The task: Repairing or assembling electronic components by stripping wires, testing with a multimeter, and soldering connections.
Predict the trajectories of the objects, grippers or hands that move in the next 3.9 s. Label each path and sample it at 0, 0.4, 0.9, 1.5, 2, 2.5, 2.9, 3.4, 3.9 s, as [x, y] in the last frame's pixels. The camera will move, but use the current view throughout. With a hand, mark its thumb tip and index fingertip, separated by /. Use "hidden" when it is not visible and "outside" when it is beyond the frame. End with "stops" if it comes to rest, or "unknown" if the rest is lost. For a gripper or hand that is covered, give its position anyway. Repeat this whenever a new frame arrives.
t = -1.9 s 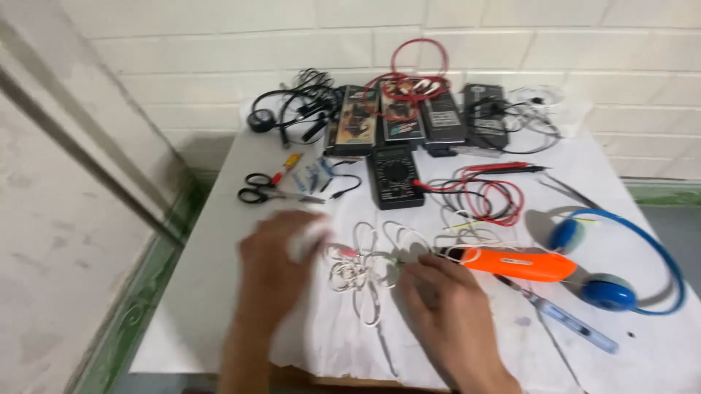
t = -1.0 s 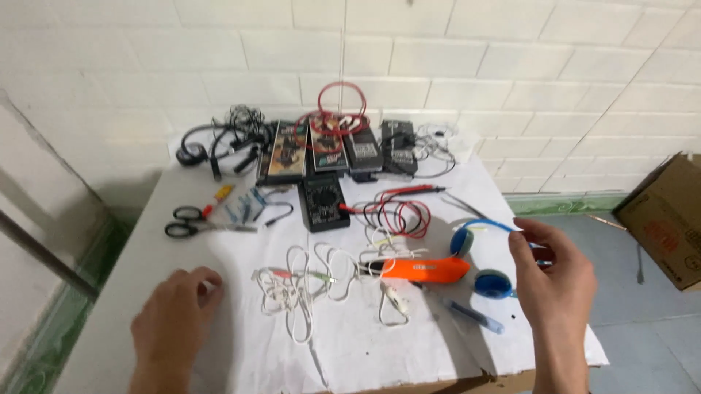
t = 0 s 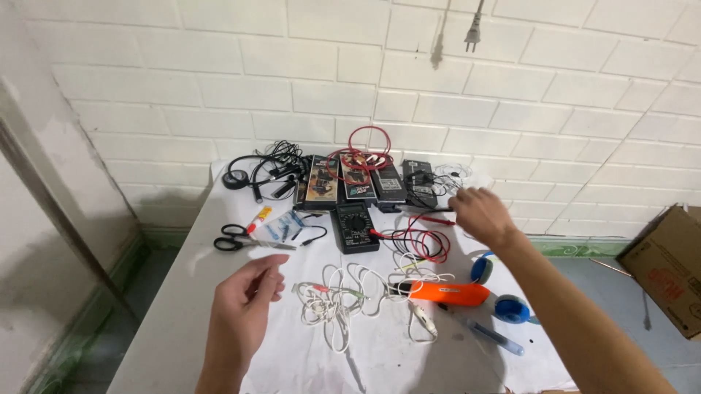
black multimeter probe: [440, 210] [458, 188] [496, 216] [509, 236] [676, 230] [612, 226] [533, 211] [446, 239] [494, 256]
red multimeter probe: [435, 220] [435, 220] [435, 220] [435, 220] [416, 218] [400, 175] [396, 211] stops
white headphone cable: [348, 294] [348, 294] [348, 294] [348, 294] [348, 294] [348, 294] [386, 301] [386, 290] [404, 274]
left hand: [273, 270]/[285, 258] [326, 281]/[332, 264] [335, 280]/[339, 266] [418, 250]/[410, 249] [408, 208]/[402, 207] [401, 167]/[392, 161] [418, 263]/[415, 258] [368, 255]/[373, 246] [393, 277]/[401, 285]
right hand: [462, 214]/[453, 206] [463, 187]/[459, 184] [480, 218]/[503, 207] [509, 245]/[508, 233] [649, 237]/[661, 240] [599, 243]/[597, 207] [552, 199]/[511, 185] [431, 239]/[428, 230] [498, 264]/[472, 238]

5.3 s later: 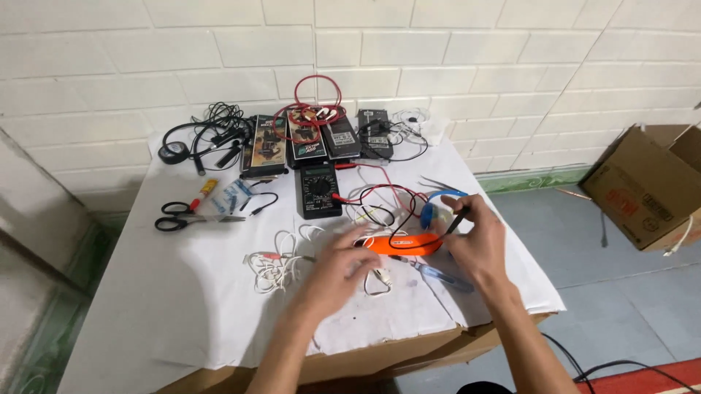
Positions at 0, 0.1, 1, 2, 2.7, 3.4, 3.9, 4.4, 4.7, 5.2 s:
black multimeter probe: [458, 219] [445, 234] [459, 179] [501, 174] [444, 258] [414, 196] [399, 230] [465, 225] [504, 262] [552, 251]
orange soldering iron: [400, 244] [400, 244] [429, 206] [464, 163] [447, 179] stops
blue headphones: [449, 213] [449, 213] [449, 213] [449, 213] [449, 213] [449, 213] [449, 213] [449, 213] [470, 236] [503, 205]
white headphone cable: [296, 263] [296, 263] [310, 264] [319, 260] [292, 269] [320, 261] [316, 253] [337, 246] [334, 234] [334, 248]
left hand: [375, 265]/[379, 264] [340, 254]/[348, 253] [286, 232]/[299, 240] [301, 244]/[311, 241] [256, 228]/[259, 221] [316, 241]/[319, 234] [308, 235]/[313, 223] [333, 251]/[337, 260] [355, 254]/[360, 260] [326, 249]/[331, 259]
right hand: [433, 226]/[455, 214] [424, 238]/[439, 227] [439, 199]/[466, 173] [473, 173]/[499, 175] [435, 291]/[439, 256] [402, 176]/[401, 155] [370, 227]/[371, 217] [438, 210]/[436, 203] [470, 270]/[497, 253] [499, 244]/[542, 233]

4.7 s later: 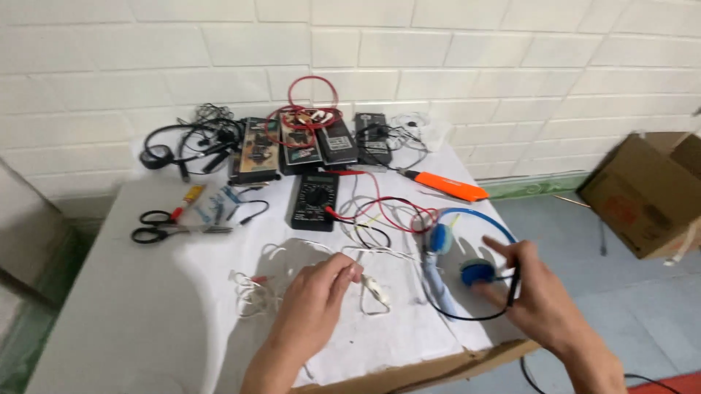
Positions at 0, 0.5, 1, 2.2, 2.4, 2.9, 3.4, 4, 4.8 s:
black multimeter probe: [515, 280] [572, 271] [530, 312] [510, 36] [478, 48] outside [428, 142] [393, 252] [409, 271]
blue headphones: [476, 250] [515, 218] [496, 279] [503, 282] stops
white headphone cable: [329, 254] [328, 274] [325, 279] [400, 304] [400, 304] [346, 318] [360, 339] [314, 297] [315, 286]
left hand: [352, 273]/[357, 278] [320, 268]/[324, 278] [344, 283]/[345, 296] [359, 117]/[363, 121] [309, 187]/[307, 208] [358, 251]/[352, 263] [353, 267]/[355, 269] [318, 293]/[319, 264] [345, 301]/[349, 285]
right hand: [477, 289]/[507, 270] [511, 262]/[560, 250] [491, 301]/[515, 283] [502, 47]/[492, 38] [469, 67]/[479, 54] [453, 4]/[442, 10] [417, 121]/[401, 154] [378, 258]/[368, 252] [393, 280]/[387, 272]

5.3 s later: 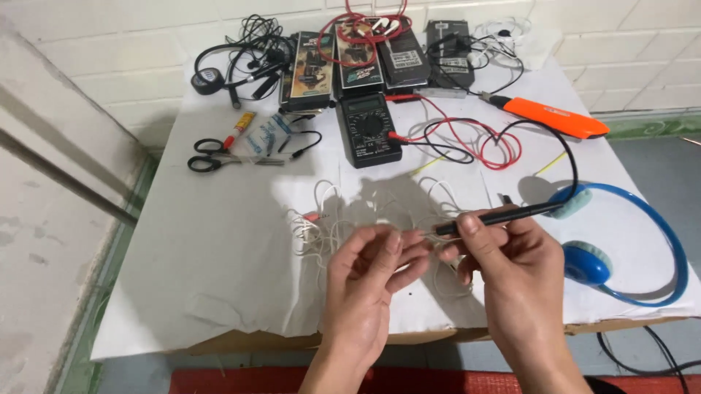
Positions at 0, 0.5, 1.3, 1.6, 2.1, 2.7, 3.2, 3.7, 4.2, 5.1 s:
black multimeter probe: [495, 218] [497, 211] [456, 145] [450, 145] [451, 159] [450, 164] [446, 168] [439, 174] [441, 182] [444, 177]
white headphone cable: [378, 228] [386, 225] [337, 263] [325, 364] outside outside outside outside outside [327, 315]
left hand: [395, 239]/[403, 231] [400, 248]/[401, 236] [390, 184]/[391, 161] [384, 184]/[384, 168] [380, 198]/[382, 180] [384, 202]/[385, 185] [387, 206]/[388, 190] [379, 207]/[378, 189] [370, 194]/[383, 229] [376, 195]/[379, 192]
right hand: [464, 217]/[458, 223] [465, 220]/[461, 232] [440, 145]/[434, 168] [436, 145]/[427, 156] [426, 162]/[419, 167] [427, 168]/[419, 174] [421, 175]/[418, 181] [414, 179]/[408, 188] [414, 181]/[408, 196] [418, 180]/[409, 184]

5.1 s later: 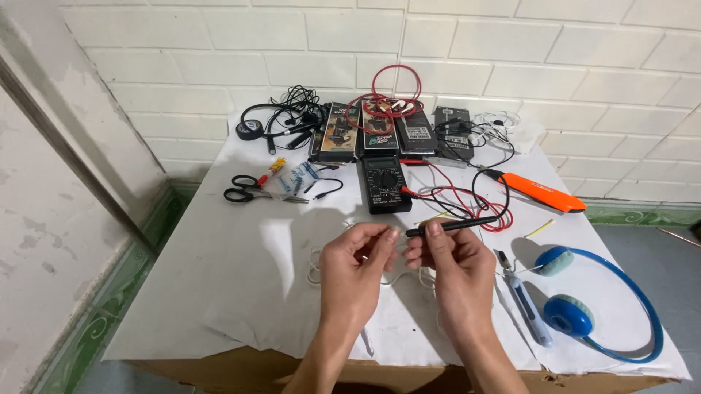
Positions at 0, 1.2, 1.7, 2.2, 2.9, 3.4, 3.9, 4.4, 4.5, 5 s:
black multimeter probe: [451, 225] [456, 237] [452, 239] [456, 238] [466, 235] [454, 233] [451, 233] [480, 231] [470, 231] [461, 232]
left hand: [395, 234]/[396, 233] [390, 235]/[393, 237] [388, 232]/[391, 257] [392, 233]/[392, 230] [382, 232]/[385, 226] [386, 234]/[390, 233] [392, 235]/[395, 253] [372, 231]/[374, 227] [385, 236]/[383, 229] [389, 242]/[383, 221]
right hand: [430, 225]/[421, 230] [434, 234]/[422, 234] [430, 237]/[417, 236] [435, 235]/[423, 234] [445, 232]/[434, 232] [431, 230]/[422, 232] [428, 234]/[421, 238] [465, 225]/[453, 250] [452, 226]/[441, 232] [442, 229]/[432, 233]

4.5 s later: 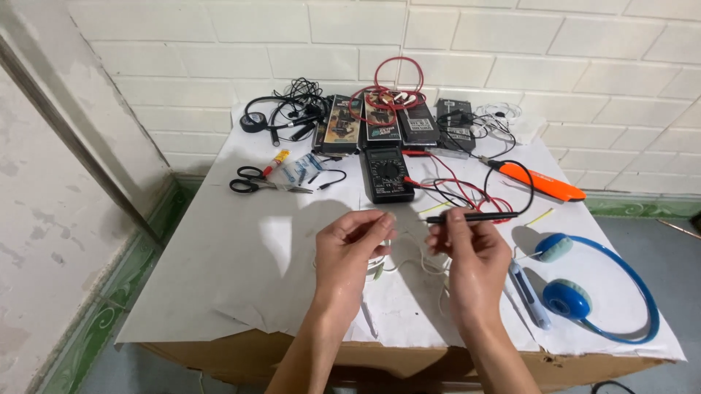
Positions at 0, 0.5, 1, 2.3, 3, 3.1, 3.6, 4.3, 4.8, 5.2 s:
black multimeter probe: [471, 217] [463, 218] [454, 220] [471, 221] [487, 212] [491, 206] [478, 209] [455, 209] [453, 212] [447, 214]
white headphone cable: [389, 260] [388, 264] [388, 265] [391, 261] [369, 260] [369, 260] [369, 260] [396, 260] [391, 265] [397, 263]
left hand: [389, 222]/[387, 216] [393, 228]/[387, 208] [398, 232]/[390, 207] [384, 219]/[389, 223] [294, 227]/[293, 211] [291, 224]/[291, 209] [308, 230]/[306, 226] [393, 235]/[394, 217] [393, 232]/[398, 224] [395, 236]/[365, 183]
right hand: [453, 212]/[443, 218] [444, 215]/[434, 219] [436, 217]/[426, 225] [451, 218]/[435, 225] [470, 213]/[487, 222] [477, 210]/[478, 210] [474, 211]/[466, 214] [445, 210]/[444, 223] [444, 212]/[443, 222] [437, 216]/[443, 241]

